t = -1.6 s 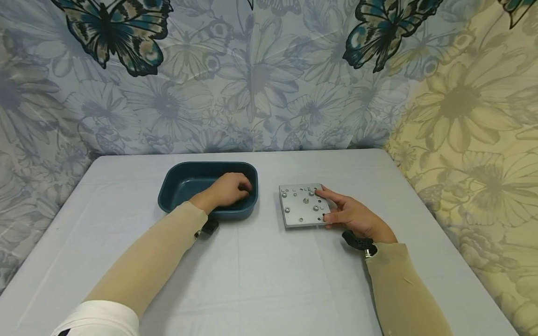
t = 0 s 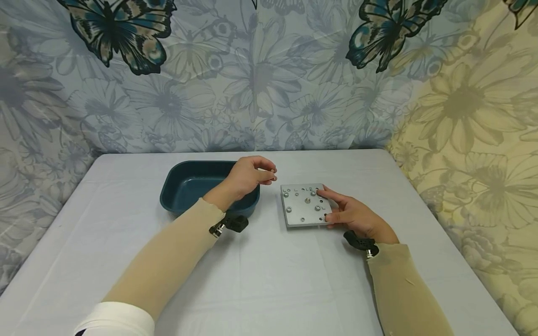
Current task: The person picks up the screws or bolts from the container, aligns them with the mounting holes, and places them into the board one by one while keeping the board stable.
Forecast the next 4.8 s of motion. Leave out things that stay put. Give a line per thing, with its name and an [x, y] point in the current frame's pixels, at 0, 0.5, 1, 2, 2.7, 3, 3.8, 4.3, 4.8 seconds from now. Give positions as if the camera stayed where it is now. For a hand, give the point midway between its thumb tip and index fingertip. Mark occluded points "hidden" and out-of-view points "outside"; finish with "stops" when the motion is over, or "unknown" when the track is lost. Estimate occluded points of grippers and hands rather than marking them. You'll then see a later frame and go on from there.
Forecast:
small silver screw: [274, 178] [297, 181] [299, 185] [304, 187] stops
left hand: [282, 172] [306, 177] [308, 181] [312, 185] [302, 170] [266, 165] [251, 181] [257, 189] [258, 194]

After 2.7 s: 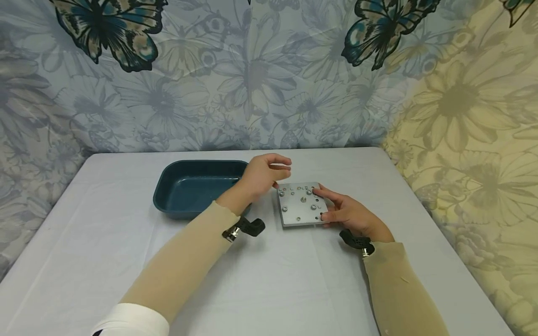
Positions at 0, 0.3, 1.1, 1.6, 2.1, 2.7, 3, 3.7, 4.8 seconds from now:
small dark screw: hidden hidden hidden hidden hidden hidden [242, 179] [288, 185] [318, 214]
left hand: [298, 169] [262, 164] [246, 181] [252, 189] [254, 193] [254, 188] [252, 177] [296, 182] [326, 211]

